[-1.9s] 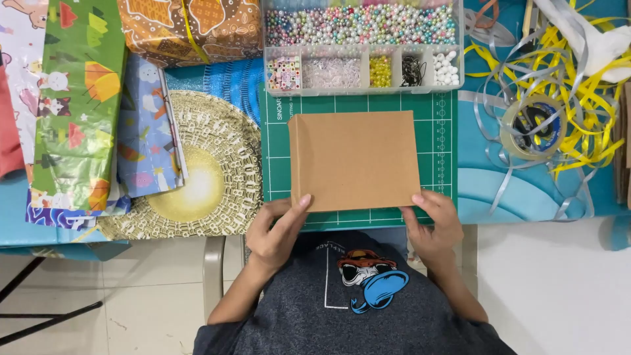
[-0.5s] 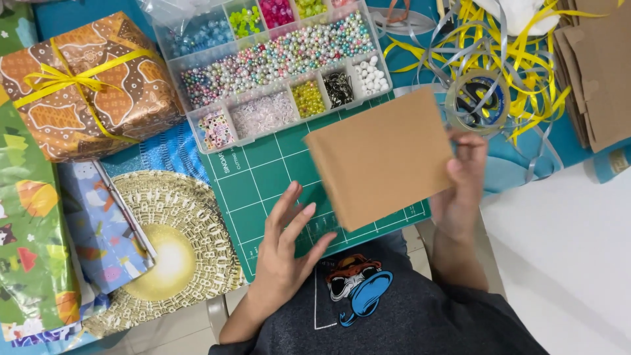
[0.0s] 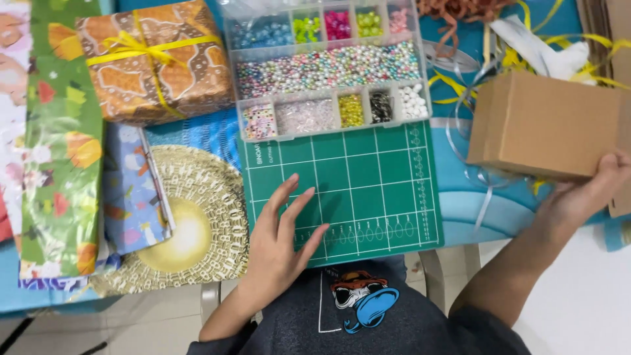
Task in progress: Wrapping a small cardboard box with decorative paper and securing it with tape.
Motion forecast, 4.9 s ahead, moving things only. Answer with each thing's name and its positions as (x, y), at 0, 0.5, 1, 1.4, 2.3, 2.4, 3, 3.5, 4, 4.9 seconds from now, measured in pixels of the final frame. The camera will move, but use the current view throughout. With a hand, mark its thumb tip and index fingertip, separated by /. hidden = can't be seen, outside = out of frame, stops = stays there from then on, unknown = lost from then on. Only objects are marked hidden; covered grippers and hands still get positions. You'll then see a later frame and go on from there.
small brown cardboard box: (547, 126) (532, 117) stops
green camping-print wrapping paper: (63, 138) (63, 138) (23, 134) outside (289, 99) (338, 105) (350, 148) (365, 155) (367, 148) (344, 155)
left hand: (325, 225)/(311, 193) (159, 180)/(98, 157) (87, 172)/outside outside (243, 175)/(245, 144) (292, 185)/(295, 160) (319, 213)/(331, 202) (334, 222)/(309, 180) (332, 205)/(332, 184) (256, 199)/(257, 200)
right hand: (612, 157)/(603, 158) (599, 183)/(629, 191) (556, 189)/(582, 194) (535, 188)/(553, 190) (379, 222)/(382, 196) (374, 225)/(374, 177) (412, 202)/(411, 157) (410, 194)/(412, 160) (415, 183)/(411, 154) (453, 174)/(431, 153)

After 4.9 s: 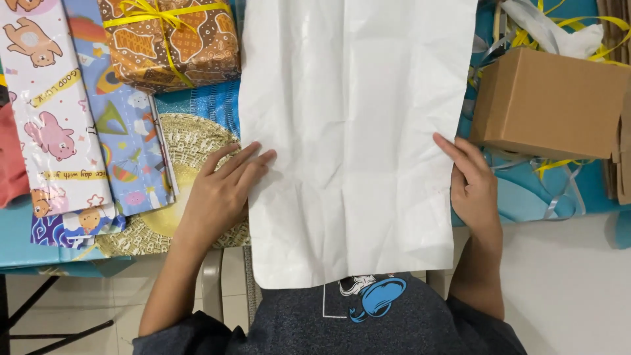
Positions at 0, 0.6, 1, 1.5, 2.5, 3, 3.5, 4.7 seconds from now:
green camping-print wrapping paper: (353, 133) (349, 145) (350, 132) (351, 146) (348, 138) (341, 136) (343, 137) (335, 202)
left hand: (264, 169)/(265, 171) (244, 170)/(250, 164) (256, 209)/(256, 204) (251, 209)/(258, 201) (251, 181)/(241, 186) (243, 182)/(241, 191) (244, 169)/(229, 151) (238, 298)/(281, 296)
right hand: (462, 159)/(440, 136) (438, 170)/(430, 157) (444, 200)/(436, 204) (451, 195)/(453, 189) (446, 163)/(447, 180) (433, 156)/(447, 170) outside unknown

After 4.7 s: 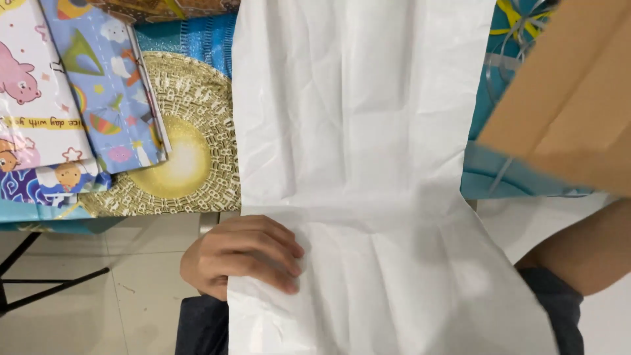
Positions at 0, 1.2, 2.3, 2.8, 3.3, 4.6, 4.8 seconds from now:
green camping-print wrapping paper: (360, 182) (354, 188) (359, 118) (347, 124) (350, 121) stops
left hand: (248, 292)/(294, 284) (249, 281)/(273, 269) (239, 158)/(223, 149) (300, 305)/(301, 302) unknown

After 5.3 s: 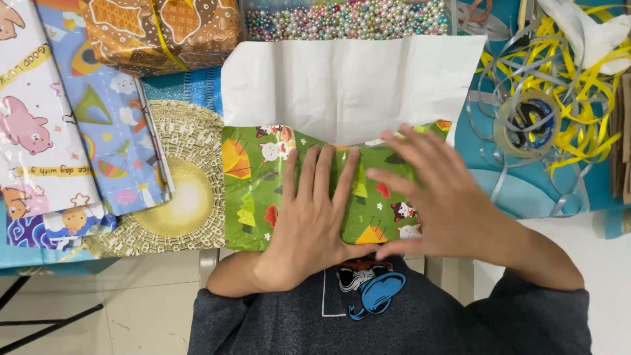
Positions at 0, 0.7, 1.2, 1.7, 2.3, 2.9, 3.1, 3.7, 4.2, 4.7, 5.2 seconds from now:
green camping-print wrapping paper: (345, 153) (332, 157) (338, 159) (343, 157) (345, 155) (337, 155) (340, 156) (350, 157) stops
left hand: (386, 250)/(353, 149) (229, 155)/(244, 140) (211, 152)/(219, 154) (328, 265)/(308, 201) (405, 262)/(359, 150) (400, 252)/(358, 149) stops
right hand: (381, 250)/(377, 165) (355, 250)/(333, 169) (357, 250)/(332, 171) (357, 253)/(341, 167) (382, 252)/(362, 167) (441, 179)/(447, 160) (453, 177)/(469, 167) (403, 176)/(394, 148) (466, 128)/(446, 133) (465, 149)/(438, 138) (477, 125)/(480, 119)

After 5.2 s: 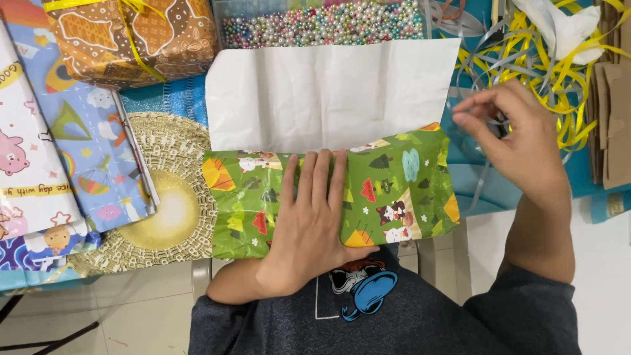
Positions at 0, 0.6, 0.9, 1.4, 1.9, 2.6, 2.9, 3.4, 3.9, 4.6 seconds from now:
green camping-print wrapping paper: (331, 158) (332, 169) (330, 183) (334, 186) (335, 186) (323, 184) (325, 182) (333, 182) stops
left hand: (385, 250)/(340, 151) (387, 252)/(345, 151) (386, 251)/(343, 152) (360, 239)/(337, 177) (361, 240)/(327, 204) (225, 162)/(227, 156) (200, 176)/(194, 185) (184, 185)/(181, 202) (383, 263)/(347, 162) (362, 235)/(351, 165)
right hand: (453, 119)/(456, 113) (329, 86)/(350, 79) (341, 152)/(358, 141) (344, 178)/(350, 174) (346, 207)/(343, 192) (309, 243)/(342, 192) (310, 243)/(337, 181) (313, 243)/(335, 184) (332, 241)/(343, 191) (431, 111)/(433, 107)

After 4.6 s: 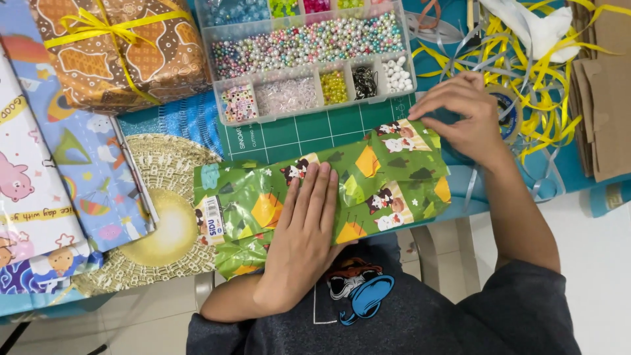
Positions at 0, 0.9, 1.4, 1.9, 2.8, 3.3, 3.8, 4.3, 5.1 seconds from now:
green camping-print wrapping paper: (321, 195) (323, 198) (316, 199) (316, 202) (315, 200) (316, 201) (316, 202) (316, 201) (306, 209)
roll of clear tape: (498, 113) (498, 113) (498, 113) (488, 120) (524, 137) (353, 210) (350, 214) (352, 227) (358, 230)
left hand: (355, 243)/(337, 175) (359, 244)/(335, 180) (356, 243)/(328, 184) (358, 243)/(338, 198) (362, 248)/(328, 207) (366, 268)/(317, 176) (359, 292)/(328, 167) (367, 291)/(351, 186) (373, 293)/(329, 171)
right hand: (413, 118)/(414, 115) (423, 157)/(424, 138) (319, 254)/(349, 170) (465, 155)/(479, 149) (539, 195)/(538, 166) (352, 262)/(354, 240) (355, 267)/(356, 243) (384, 278)/(381, 237) (354, 207)/(351, 195)

